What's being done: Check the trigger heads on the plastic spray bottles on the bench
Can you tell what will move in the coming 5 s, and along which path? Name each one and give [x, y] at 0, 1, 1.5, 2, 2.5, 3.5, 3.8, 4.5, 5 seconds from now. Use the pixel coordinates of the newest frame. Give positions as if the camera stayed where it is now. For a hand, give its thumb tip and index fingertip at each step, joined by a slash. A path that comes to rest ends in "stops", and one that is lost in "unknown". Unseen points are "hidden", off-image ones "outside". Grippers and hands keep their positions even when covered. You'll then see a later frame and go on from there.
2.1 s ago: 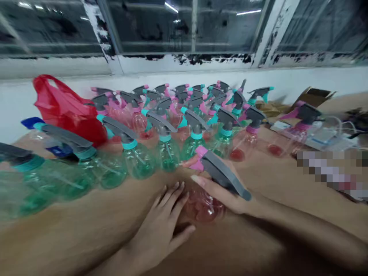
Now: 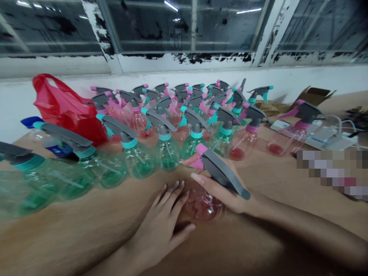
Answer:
pink spray bottle with grey trigger head: [208, 190] [208, 190] [208, 190] [207, 190] [213, 194] [285, 145] [271, 135] stops
pink spray bottle with grey trigger head: [290, 134] [290, 134] [290, 134] [290, 134] [290, 134] [290, 134] [290, 134] [290, 134] [312, 126]
left hand: [192, 226]/[190, 196] [192, 224]/[191, 197] [192, 224]/[190, 197] [191, 221]/[191, 197] [190, 220]/[190, 195] [247, 197]/[246, 178] [244, 194]/[247, 177] [249, 188]/[255, 171] [263, 186]/[267, 174]
right hand: [195, 180]/[191, 168] [196, 179]/[190, 169] [196, 181]/[195, 171] [193, 180]/[188, 167] [197, 207]/[197, 166] [289, 150]/[291, 135] [274, 137]/[282, 123] [313, 126]/[306, 131] [286, 124]/[286, 118]

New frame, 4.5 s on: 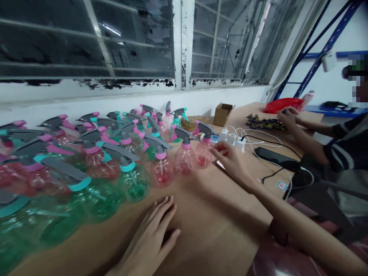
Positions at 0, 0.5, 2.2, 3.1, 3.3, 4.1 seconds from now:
left hand: [175, 229]/[177, 206] [183, 225]/[186, 206] outside outside outside outside
right hand: [211, 149]/[211, 152] [202, 145]/[203, 139] unknown

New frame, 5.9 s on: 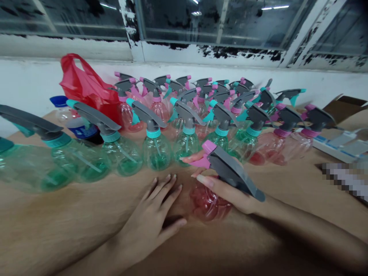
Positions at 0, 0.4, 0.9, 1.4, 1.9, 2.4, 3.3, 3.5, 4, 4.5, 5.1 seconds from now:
right hand: [201, 182]/[190, 164] [199, 176]/[194, 169] [201, 180]/[192, 165] [200, 181]/[192, 166] [200, 181]/[192, 165] [202, 179]/[196, 169] [202, 181]/[195, 165] [202, 180]/[193, 164] [202, 177]/[204, 181] [202, 180]/[196, 166] [201, 180]/[196, 165]

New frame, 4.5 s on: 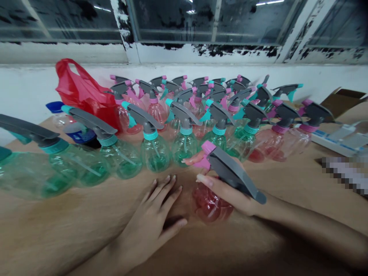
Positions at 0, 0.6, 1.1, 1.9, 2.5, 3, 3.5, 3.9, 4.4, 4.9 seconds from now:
pink spray bottle with grey trigger head: [214, 194] [214, 194] [214, 194] [214, 192] [215, 193] [223, 196] [319, 191] [340, 163] [317, 138] [314, 134]
right hand: [200, 181]/[193, 167] [199, 180]/[193, 166] [199, 181]/[192, 167] [198, 180]/[191, 164] [199, 191]/[198, 172] [223, 215]/[221, 186] [343, 207]/[328, 179] [359, 166]/[355, 156] [324, 139]/[328, 131] [319, 136]/[322, 125]

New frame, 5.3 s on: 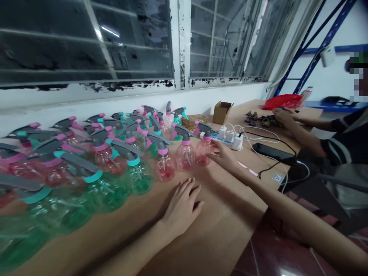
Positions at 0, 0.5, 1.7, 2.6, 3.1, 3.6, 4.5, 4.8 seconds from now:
left hand: [200, 203]/[200, 188] [183, 218]/[185, 201] unknown

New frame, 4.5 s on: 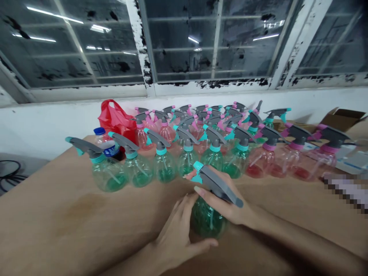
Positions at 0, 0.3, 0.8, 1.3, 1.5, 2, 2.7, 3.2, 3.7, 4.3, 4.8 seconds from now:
green spray bottle with grey trigger head: [209, 209] [210, 206] [208, 205] [209, 201] [209, 202] [211, 206] [213, 204] stops
left hand: [217, 245]/[202, 193] [216, 246]/[202, 194] [217, 248]/[200, 193] [202, 228]/[195, 190] [194, 218]/[191, 193] stops
right hand: [199, 191]/[188, 179] [200, 190]/[189, 177] [201, 193]/[190, 176] [202, 192]/[192, 176] [201, 192]/[192, 178] [203, 190]/[194, 179] [204, 189]/[193, 174] [202, 188]/[198, 182] [203, 189]/[197, 180] stops

